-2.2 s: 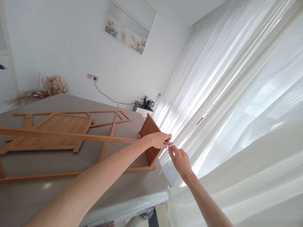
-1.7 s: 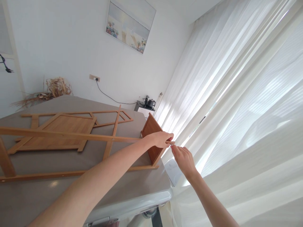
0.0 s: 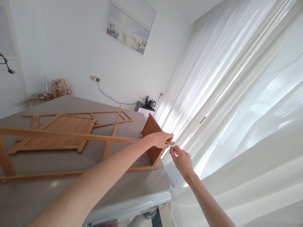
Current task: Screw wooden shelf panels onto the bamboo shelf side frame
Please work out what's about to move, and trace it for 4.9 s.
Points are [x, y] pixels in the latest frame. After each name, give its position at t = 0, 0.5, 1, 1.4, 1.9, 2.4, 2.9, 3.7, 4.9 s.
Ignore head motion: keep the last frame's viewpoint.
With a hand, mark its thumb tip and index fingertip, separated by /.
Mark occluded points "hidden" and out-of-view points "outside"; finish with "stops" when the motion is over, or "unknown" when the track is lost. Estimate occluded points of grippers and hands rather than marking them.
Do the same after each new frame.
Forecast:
right hand: [172, 149]/[172, 151] [173, 149]/[173, 153] [179, 151]/[172, 150] [174, 148]/[173, 151] [173, 149]/[174, 152] [177, 150]/[173, 151] [178, 150]/[171, 146] [172, 148]/[170, 148] [177, 151]/[172, 149]

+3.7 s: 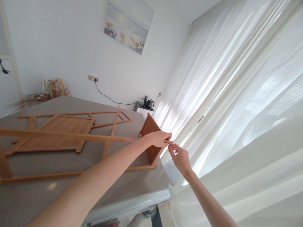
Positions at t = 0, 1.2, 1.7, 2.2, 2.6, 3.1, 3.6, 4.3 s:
right hand: [170, 147]/[168, 147] [175, 150]/[170, 148] [175, 149]/[170, 146] [172, 147]/[170, 148] [173, 149]/[171, 150] [172, 148]/[170, 149] [177, 149]/[170, 145] [176, 149]/[170, 144]

